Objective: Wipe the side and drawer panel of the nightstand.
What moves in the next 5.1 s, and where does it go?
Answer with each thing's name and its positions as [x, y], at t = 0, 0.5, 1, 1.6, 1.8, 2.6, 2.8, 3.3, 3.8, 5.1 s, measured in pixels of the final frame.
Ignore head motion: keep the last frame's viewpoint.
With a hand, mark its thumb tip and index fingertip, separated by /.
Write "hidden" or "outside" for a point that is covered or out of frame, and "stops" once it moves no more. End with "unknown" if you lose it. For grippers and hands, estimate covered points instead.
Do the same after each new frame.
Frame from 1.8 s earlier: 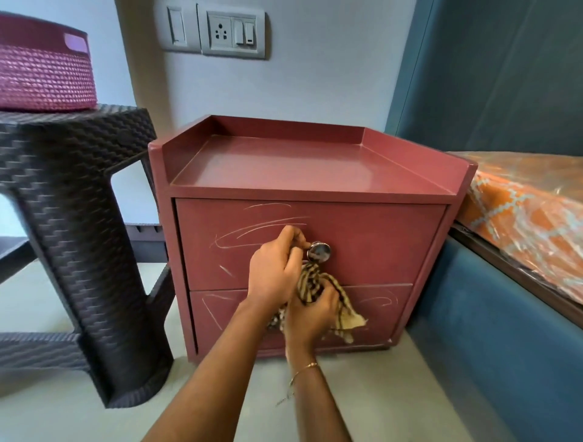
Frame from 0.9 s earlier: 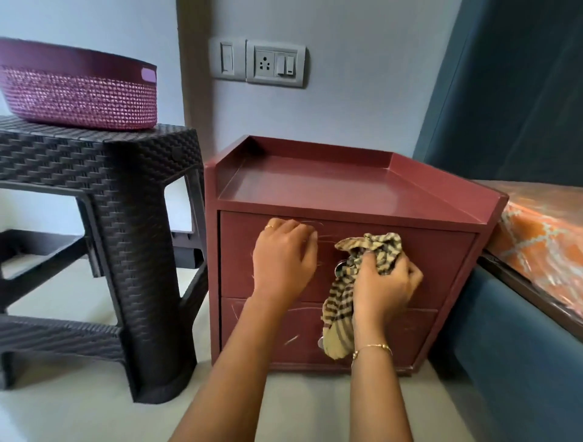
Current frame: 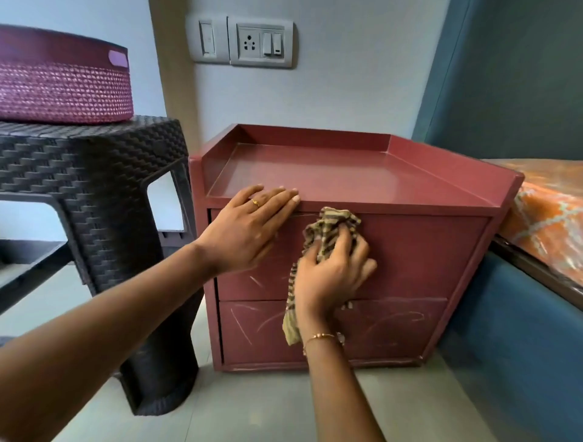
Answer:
yellow and black checked rag: [317, 251] [292, 265] [288, 291] [311, 278] [297, 290] [292, 264] [235, 277] [237, 277] [244, 277] [238, 297]
left hand: [276, 230]/[291, 193] [270, 242]/[288, 194] [270, 248]/[288, 197] [272, 253]/[290, 197] [272, 254]/[290, 198] [223, 245]/[242, 190] [221, 248]/[238, 191] [230, 243]/[237, 191] [236, 240]/[238, 189] [233, 227]/[239, 187]
right hand: [310, 249]/[325, 231] [296, 260]/[310, 240] [301, 274]/[317, 252] [336, 246]/[345, 245] [321, 258]/[332, 255] [294, 250]/[299, 247] [251, 261]/[252, 242] [247, 262]/[248, 240] [251, 273]/[253, 249] [246, 280]/[244, 256]

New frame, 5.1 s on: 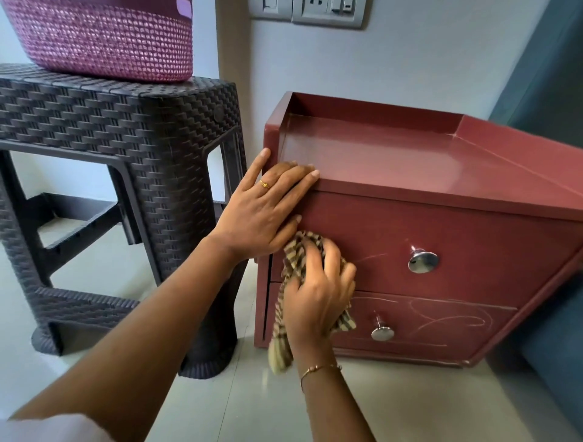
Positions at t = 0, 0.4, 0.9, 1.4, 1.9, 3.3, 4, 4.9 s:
yellow and black checked rag: [296, 283] [308, 297] [344, 288] [341, 280] [301, 317] [265, 356] [258, 358] [241, 371]
left hand: [298, 208]/[310, 164] [313, 223]/[312, 165] [322, 230]/[309, 164] [322, 229]/[307, 163] [322, 229]/[307, 165] [320, 241]/[305, 166] [319, 241]/[306, 166] [279, 261]/[269, 225]
right hand: [305, 266]/[304, 239] [313, 286]/[313, 264] [363, 274]/[374, 259] [366, 267]/[375, 258] [321, 308]/[321, 294] [269, 336]/[277, 321] [265, 342]/[273, 328] [260, 351]/[257, 339]

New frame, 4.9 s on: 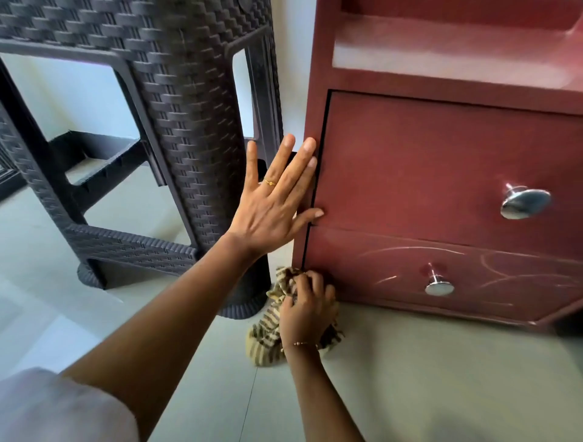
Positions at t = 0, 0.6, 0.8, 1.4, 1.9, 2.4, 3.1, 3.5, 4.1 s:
yellow and black checked rag: [278, 317] [323, 290] [397, 278] [380, 274] [348, 272] [336, 290] [361, 313] hidden hidden
left hand: [322, 201]/[316, 151] [321, 259]/[349, 220] [318, 263]/[348, 221] [303, 271]/[346, 219] [305, 260]/[346, 221] [301, 267]/[347, 219] [304, 262]/[346, 223] [301, 253]/[345, 231] [299, 249]/[348, 238]
right hand: [297, 298]/[294, 286] [364, 268]/[376, 264] [446, 259]/[450, 270] [415, 253]/[420, 262] [381, 251]/[386, 258] [368, 274]/[372, 283] [410, 300]/[392, 294] unknown

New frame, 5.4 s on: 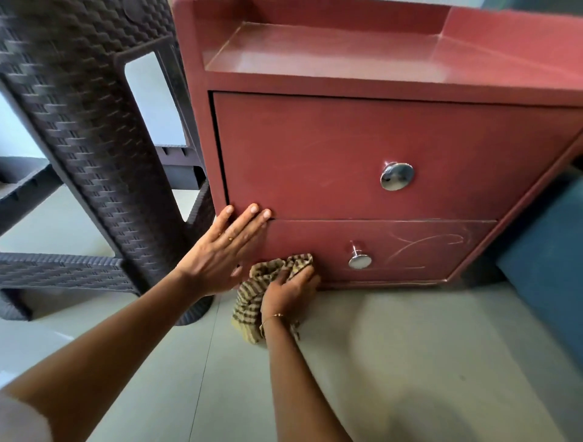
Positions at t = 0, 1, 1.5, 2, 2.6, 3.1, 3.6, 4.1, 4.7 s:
yellow and black checked rag: [261, 290] [409, 242] [395, 246] [426, 259] [415, 254] [423, 266] [439, 266] [441, 274] [367, 306]
left hand: [246, 260]/[269, 216] [381, 234]/[404, 215] [392, 211]/[424, 188] [394, 236]/[429, 202] [397, 242]/[423, 202] [402, 248]/[422, 204] [405, 246]/[425, 203] stops
right hand: [292, 273]/[305, 272] [415, 232]/[419, 232] [402, 240]/[403, 232] [460, 234]/[461, 240] [467, 236]/[469, 238] [461, 248]/[465, 251] [476, 254]/[480, 259] [479, 257]/[481, 264] [402, 286]/[408, 279]

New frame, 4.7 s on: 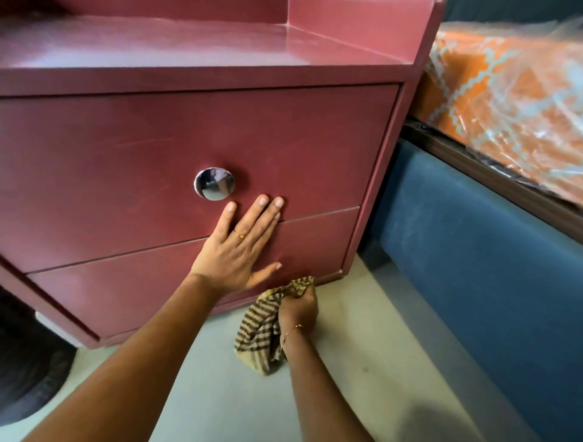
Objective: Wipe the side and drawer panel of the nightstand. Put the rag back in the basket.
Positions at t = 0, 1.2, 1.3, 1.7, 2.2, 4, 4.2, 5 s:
yellow and black checked rag: [267, 321] [162, 372] [136, 384] [278, 279] [266, 268] hidden [149, 324] hidden
left hand: [280, 254]/[276, 203] [198, 267]/[223, 235] [197, 268]/[224, 234] [227, 286]/[243, 235] [220, 287]/[241, 234] unknown
right hand: [297, 289]/[305, 279] [188, 326]/[201, 315] [160, 337]/[170, 323] [294, 261]/[305, 256] [291, 252]/[303, 249] unknown

